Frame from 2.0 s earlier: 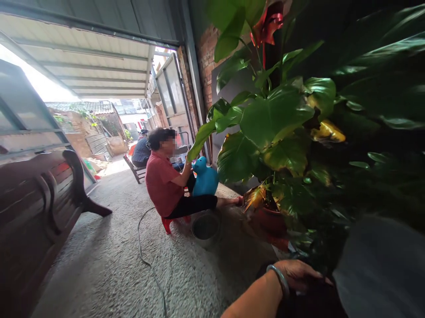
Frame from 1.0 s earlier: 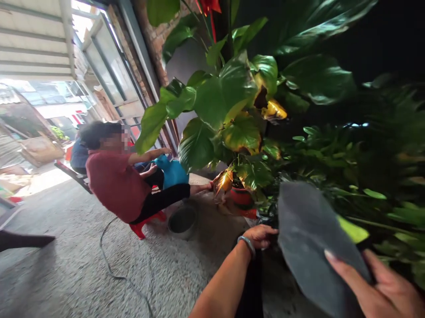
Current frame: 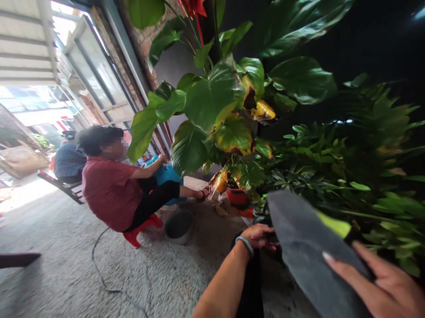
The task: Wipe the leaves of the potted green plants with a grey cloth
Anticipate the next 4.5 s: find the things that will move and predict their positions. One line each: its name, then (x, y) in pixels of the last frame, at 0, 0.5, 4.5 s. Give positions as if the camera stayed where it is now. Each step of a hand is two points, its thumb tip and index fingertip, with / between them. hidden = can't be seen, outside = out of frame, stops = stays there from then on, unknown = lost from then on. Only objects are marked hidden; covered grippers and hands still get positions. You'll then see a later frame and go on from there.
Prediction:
grey cloth with yellow-green underside: (314, 252) (322, 256) hidden
left hand: (278, 231)/(278, 233) (278, 231)/(278, 233) (282, 238)/(285, 243)

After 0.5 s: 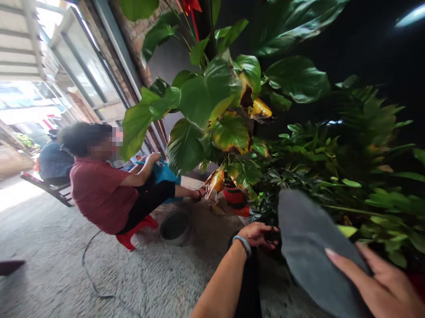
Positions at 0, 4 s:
left hand: (275, 229)/(274, 231) (278, 236)/(281, 241)

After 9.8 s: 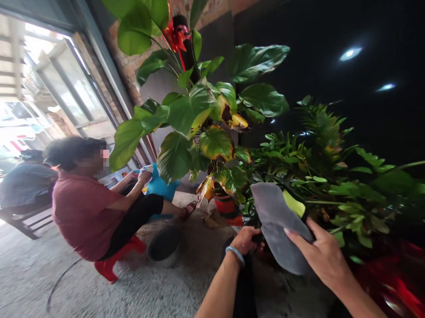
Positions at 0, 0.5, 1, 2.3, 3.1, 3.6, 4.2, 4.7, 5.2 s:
grey cloth with yellow-green underside: (280, 224) (271, 214) (285, 236) (313, 277) (288, 277) (284, 287) (288, 293) (294, 311) (261, 278)
right hand: (290, 231)/(289, 230) (280, 219)/(280, 219) (294, 239)/(291, 232) (310, 272)/(313, 269) (282, 311)/(271, 285) (367, 302)/(362, 317) (319, 301)/outside (312, 279)/(312, 284) (264, 225)/(268, 233)

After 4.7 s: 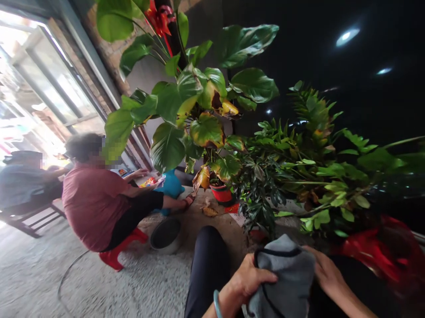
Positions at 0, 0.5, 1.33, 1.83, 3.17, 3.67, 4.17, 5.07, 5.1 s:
grey cloth with yellow-green underside: (282, 278) (253, 253) (242, 239) (237, 240) (251, 170) (246, 181) (245, 184) (252, 220) (251, 216)
left hand: (279, 280)/(281, 267) (244, 265)/(245, 246) (236, 239)/(234, 231) (234, 232)/(233, 225) (248, 180)/(245, 171) (243, 189)/(241, 181) (242, 194)/(240, 185) (246, 221)/(248, 215) (244, 214)/(246, 208)
right hand: (300, 252)/(300, 256) (257, 208)/(261, 216) (271, 217)/(270, 217) (269, 256)/(282, 265) (270, 215)/(273, 218) (273, 217)/(278, 219) (273, 217)/(275, 222) (275, 223)/(275, 225) (275, 222)/(275, 224)

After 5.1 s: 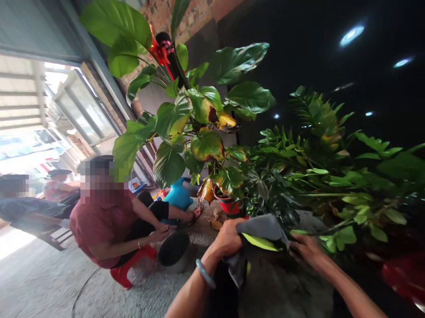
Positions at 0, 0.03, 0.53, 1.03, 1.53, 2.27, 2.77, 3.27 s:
grey cloth with yellow-green underside: (258, 238) (255, 233) (256, 238) (254, 234) (254, 237) (252, 194) (261, 211) (280, 243)
left hand: (250, 239)/(253, 232) (248, 232)/(250, 225) (249, 235)/(251, 229) (248, 233)/(250, 223) (250, 243)/(247, 236) (249, 209)/(244, 202) (251, 219)/(247, 204) (265, 245)/(264, 237)

